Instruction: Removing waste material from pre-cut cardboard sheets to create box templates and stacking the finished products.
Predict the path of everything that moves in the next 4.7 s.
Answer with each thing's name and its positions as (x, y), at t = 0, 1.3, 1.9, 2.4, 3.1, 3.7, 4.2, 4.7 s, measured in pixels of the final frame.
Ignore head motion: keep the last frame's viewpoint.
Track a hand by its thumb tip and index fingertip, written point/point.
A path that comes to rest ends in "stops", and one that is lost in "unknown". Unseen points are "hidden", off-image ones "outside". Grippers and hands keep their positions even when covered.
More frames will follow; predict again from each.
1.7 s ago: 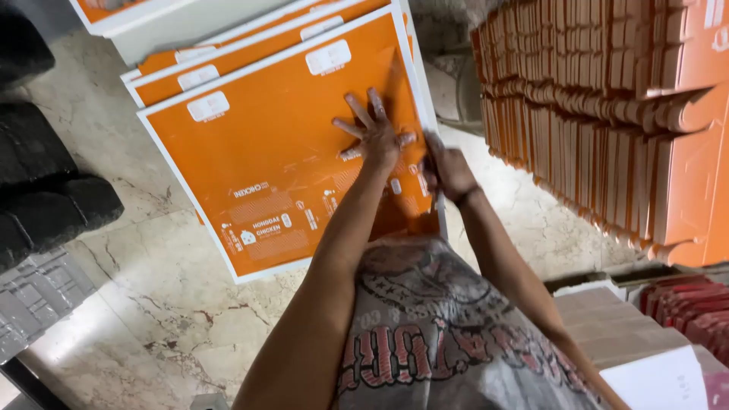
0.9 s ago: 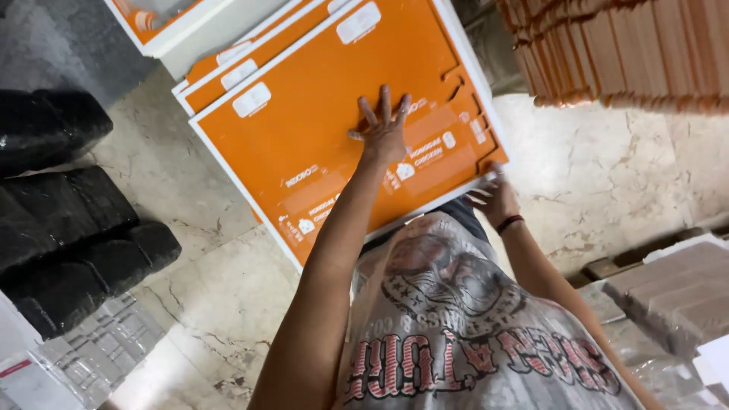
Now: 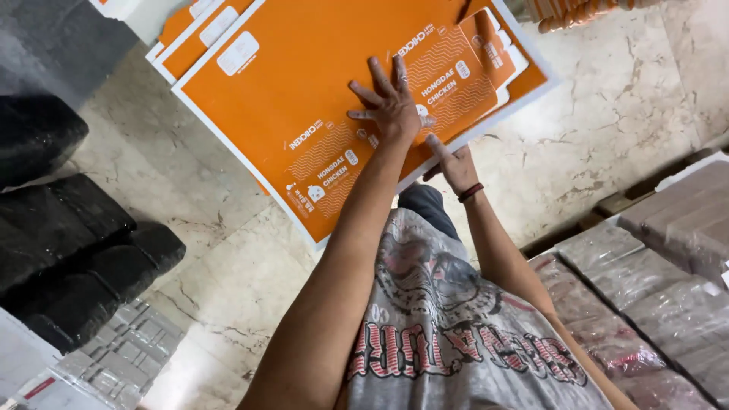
orange die-cut cardboard sheet with white border: (355, 74) (351, 82) (351, 69) (360, 84) (337, 83) (345, 61) (341, 72) (322, 76)
left hand: (425, 121)/(394, 56) (375, 147)/(336, 101) (345, 164)/(324, 117) (342, 204)/(315, 148) (280, 219)/(295, 222) (308, 210)/(311, 215) (276, 195)/(297, 206) (258, 173)/(286, 185)
right hand: (427, 137)/(423, 146) (381, 168)/(389, 171) (378, 161)/(392, 167) (337, 210)/(346, 213) (329, 212)/(347, 217) (321, 210)/(338, 202) (320, 213)/(335, 204) (264, 174)/(296, 182)

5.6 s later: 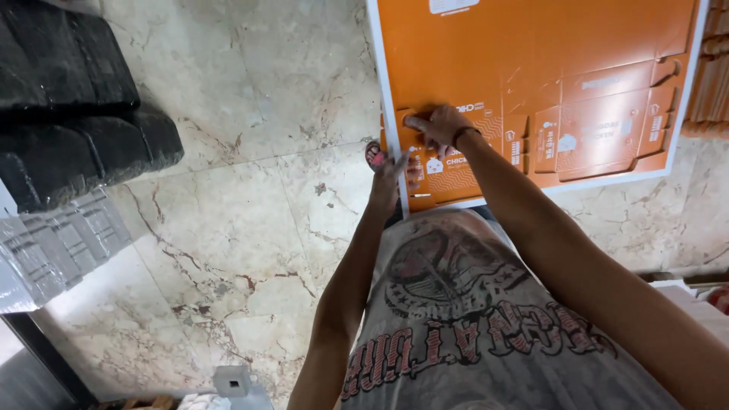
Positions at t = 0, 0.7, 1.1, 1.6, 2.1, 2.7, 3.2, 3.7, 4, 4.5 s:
orange die-cut cardboard sheet with white border: (533, 68) (542, 82) (532, 88) (526, 87) (535, 71) (528, 81) (530, 77) (527, 80) (534, 79) (552, 66)
left hand: (401, 157)/(408, 153) (446, 180)/(447, 172) (428, 140)/(409, 119) (513, 98)/(473, 48) (478, 105)/(474, 42) (504, 96)/(475, 47) (570, 106)/(538, 120) (530, 90)/(511, 118) (524, 92)/(546, 113) (548, 72)/(564, 105)
right hand: (401, 121)/(429, 150) (512, 157)/(533, 146) (526, 127)/(528, 148) (528, 106)/(520, 130) (542, 97)/(540, 119) (550, 102)/(536, 129) (543, 122)/(537, 135) (545, 91)/(562, 112) (549, 87)/(567, 106) (547, 84)/(561, 109)

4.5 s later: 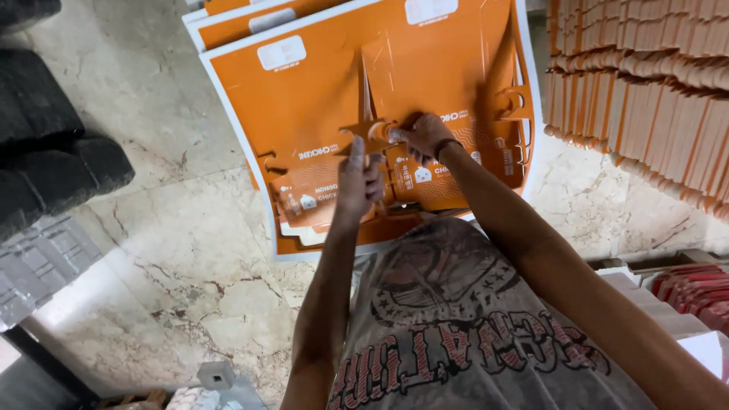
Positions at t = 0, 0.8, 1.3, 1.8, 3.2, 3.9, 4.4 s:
orange die-cut cardboard sheet with white border: (374, 123) (370, 126) (377, 129) (409, 190) (370, 114) (375, 111) (364, 109)
left hand: (356, 136)/(384, 161) (362, 152)/(352, 135) (382, 32)/outside (432, 147)/(437, 137) (298, 222)/(293, 212) (287, 224)/(269, 214) (386, 166)/(376, 143)
right hand: (391, 130)/(406, 153) (446, 206)/(443, 220) (413, 198)/(407, 194) (426, 225)/(423, 218) (554, 93)/(561, 91) (510, 163)/(518, 142) (503, 180)/(519, 153)

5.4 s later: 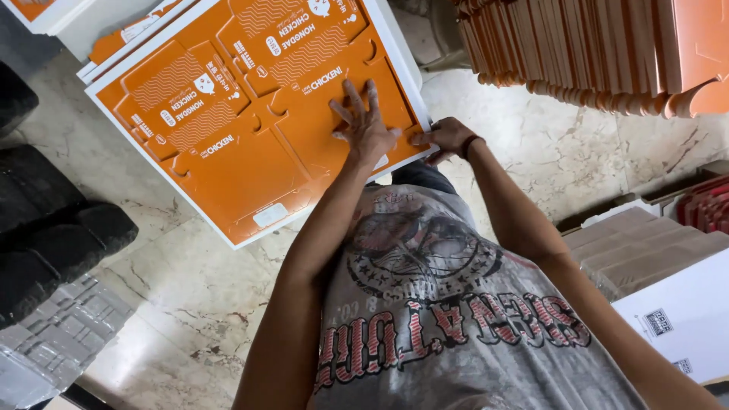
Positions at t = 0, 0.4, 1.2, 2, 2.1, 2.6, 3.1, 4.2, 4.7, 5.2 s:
orange die-cut cardboard sheet with white border: (264, 114) (261, 114) (265, 114) (274, 103) (276, 97) (265, 90) (278, 69) (275, 88) (276, 72) (266, 83)
left hand: (400, 131)/(366, 83) (406, 138)/(379, 88) (369, 149)/(354, 94) (331, 166)/(353, 131) (341, 176)/(348, 134) (332, 172)/(353, 126) (338, 158)/(356, 108) (382, 173)/(376, 126) (403, 152)/(394, 129) (382, 164)/(378, 159)
right hand: (408, 144)/(425, 139) (407, 135)/(423, 157) (393, 186)/(421, 182) (342, 167)/(342, 190) (342, 174)/(354, 183) (330, 170)/(327, 175) (326, 173)/(330, 154) (420, 126)/(428, 117) (410, 144)/(400, 145) (401, 132)/(407, 136)

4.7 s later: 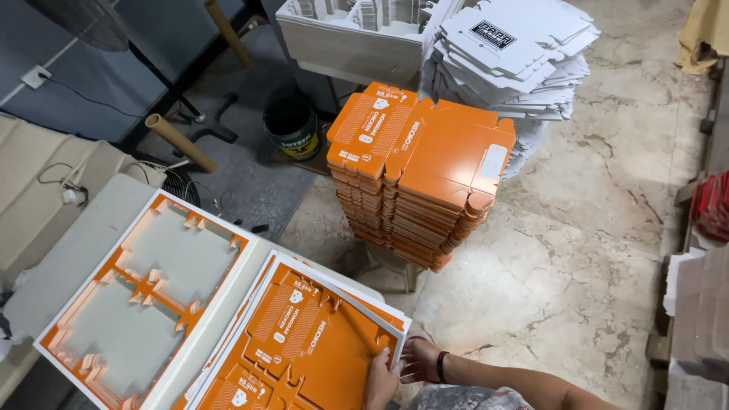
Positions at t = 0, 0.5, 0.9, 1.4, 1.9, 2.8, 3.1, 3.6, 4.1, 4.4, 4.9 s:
orange die-cut cardboard sheet with white border: (290, 370) (286, 383) (288, 386) (274, 402) (297, 366) (285, 403) (285, 403) (285, 403) (285, 403) (299, 388) (294, 389)
orange cardboard box template: hidden hidden (321, 329) (379, 317) (476, 108) (419, 153) (418, 158) (417, 150) hidden hidden hidden
left hand: (401, 360)/(386, 348) (384, 379)/(380, 377) (365, 409)/(364, 401) (365, 397)/(366, 387) (390, 333)/(371, 310) (316, 146)/(325, 143) (318, 155)/(323, 151) (325, 152)/(328, 157) outside outside outside
right hand: (400, 349)/(394, 355) (396, 348)/(402, 347) (365, 345)/(376, 359) (417, 286)/(421, 291) (701, 98)/(700, 88) (498, 118)/(495, 113) (503, 125)/(500, 129) (505, 115)/(501, 120) (496, 282)/(497, 293) (386, 408)/outside outside

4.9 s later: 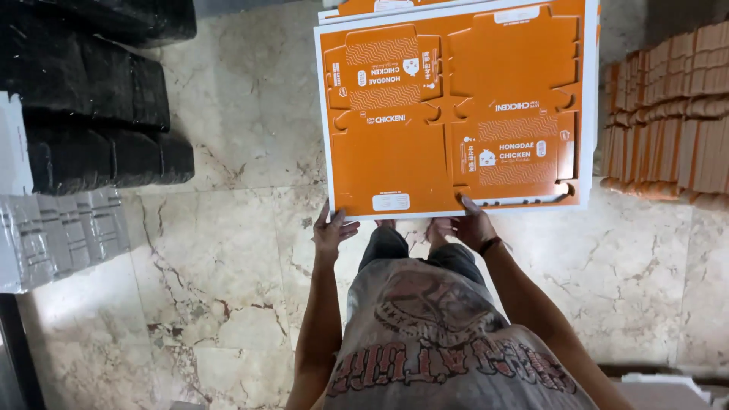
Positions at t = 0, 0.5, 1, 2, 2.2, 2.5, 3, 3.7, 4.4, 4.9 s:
orange die-cut cardboard sheet with white border: (452, 114) (444, 113) (438, 120) (442, 132) (439, 133) (439, 135) (440, 132) (432, 154) (423, 169) (426, 166)
left hand: (343, 210)/(326, 202) (425, 173)/(405, 130) (432, 173)/(411, 130) (439, 206)/(435, 152) (433, 206)/(436, 151) (431, 204)/(436, 150) (445, 201)/(437, 147) (384, 203)/(408, 173) (353, 190)/(395, 175) (360, 188)/(398, 175)
right hand: (461, 194)/(452, 193) (442, 190)/(443, 197) (441, 192)/(435, 199) (434, 211)/(440, 218) (431, 214)/(437, 220) (429, 220)/(441, 224) (433, 212)/(435, 220) (390, 205)/(380, 221) (354, 216)/(351, 218) (352, 206)/(339, 228)

